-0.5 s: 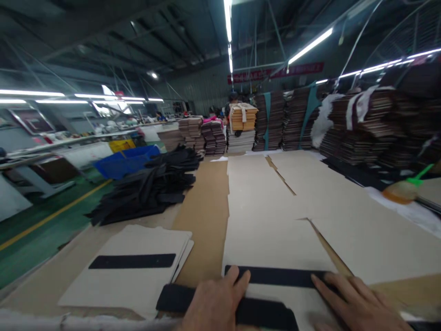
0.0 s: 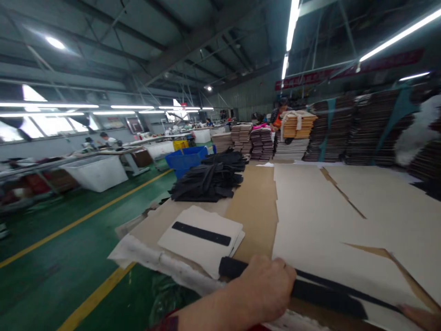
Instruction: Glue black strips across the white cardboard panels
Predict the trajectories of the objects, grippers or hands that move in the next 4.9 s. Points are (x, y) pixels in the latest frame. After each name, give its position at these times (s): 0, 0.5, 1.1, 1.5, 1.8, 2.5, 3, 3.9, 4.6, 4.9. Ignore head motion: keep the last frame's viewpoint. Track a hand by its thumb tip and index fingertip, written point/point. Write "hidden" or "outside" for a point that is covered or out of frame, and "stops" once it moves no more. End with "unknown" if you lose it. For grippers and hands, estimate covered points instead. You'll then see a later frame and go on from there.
bunch of black strips: (289, 287) (209, 218) (164, 200) (161, 219) (158, 231) (168, 168) (155, 171) (170, 208) (199, 228) (200, 229)
white cardboard panel with black back: (334, 290) (260, 211) (215, 204) (205, 198) (191, 231) (207, 188) (200, 194) (210, 230) (212, 233) (210, 234)
left hand: (284, 288)/(288, 282) (205, 222)/(219, 217) (170, 204)/(173, 209) (162, 199)/(169, 200) (159, 234)/(172, 227) (159, 191)/(163, 194) (154, 190)/(156, 191) (176, 219)/(177, 216) (208, 223)/(207, 223) (208, 224)/(207, 222)

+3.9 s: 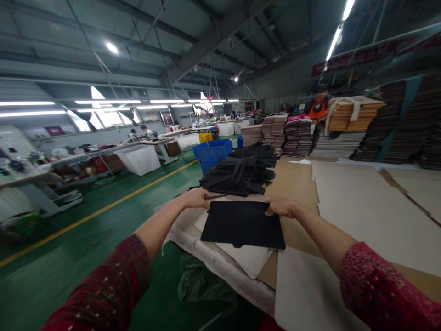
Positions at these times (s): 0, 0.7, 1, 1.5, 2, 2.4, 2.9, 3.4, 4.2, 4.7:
bunch of black strips: (205, 196) (231, 220) stops
left hand: (211, 208)/(211, 205) (240, 216)/(238, 215) (240, 217)/(238, 215) (240, 217)/(238, 215) (240, 216)/(238, 215) (240, 217)/(238, 215) (240, 217)/(238, 214) (240, 217)/(238, 215) (238, 215)/(237, 215) (234, 216)/(237, 214)
right hand: (268, 216)/(260, 213) (268, 245)/(273, 237) (263, 246)/(271, 236) (280, 235)/(275, 233) (265, 246)/(268, 235) (277, 227)/(272, 227) (265, 247)/(268, 235) (282, 231)/(285, 231) (276, 211)/(275, 209) (275, 207)/(279, 212)

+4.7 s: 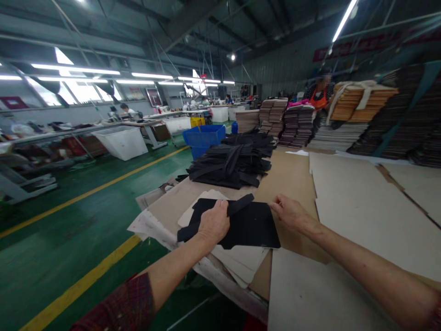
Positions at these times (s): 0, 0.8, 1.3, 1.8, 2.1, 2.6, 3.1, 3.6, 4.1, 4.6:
bunch of black strips: (217, 216) (203, 178) (157, 163) (157, 176) (162, 185) (161, 184) (160, 175) (166, 146) (187, 230) (194, 252)
white cardboard panel with black back: (236, 223) (230, 210) (222, 187) hidden hidden hidden hidden (225, 174) (219, 226) (227, 235)
left hand: (224, 212)/(227, 209) (226, 191)/(217, 172) (194, 175)/(191, 168) (204, 183)/(201, 175) (209, 194)/(206, 181) (208, 187)/(204, 178) (204, 181)/(201, 172) (202, 157)/(195, 152) (199, 223)/(209, 221) (204, 246)/(213, 242)
right hand: (271, 204)/(274, 209) (248, 188)/(250, 186) (293, 147)/(274, 155) (281, 168)/(290, 167) (291, 168)/(294, 181) (344, 142)/(298, 176) (284, 161)/(282, 173) (271, 145)/(280, 116) (258, 209)/(255, 210) (271, 222)/(257, 219)

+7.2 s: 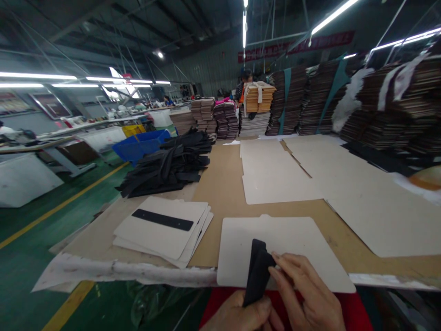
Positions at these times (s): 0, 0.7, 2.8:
bunch of black strips: hidden (254, 293) (208, 252)
black strip: (260, 279) (261, 283) (275, 261)
right hand: (277, 277)/(270, 259) (281, 271)/(278, 265) (330, 254)/(328, 251)

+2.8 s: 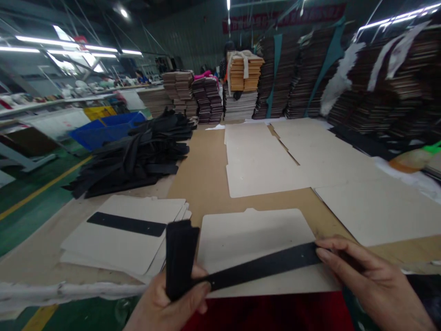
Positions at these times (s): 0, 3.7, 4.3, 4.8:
bunch of black strips: (179, 267) (201, 271) (201, 279) (206, 295)
black strip: (260, 268) (259, 243) (256, 243) (249, 264)
white cardboard panel with black back: (260, 248) (260, 248) (259, 251) (249, 265)
left hand: (210, 271)/(206, 275) (202, 265)/(226, 245) (204, 277)/(227, 246) (216, 301)/(218, 277)
right hand: (322, 255)/(318, 250) (307, 249)/(299, 237) (318, 261)/(291, 243) unknown

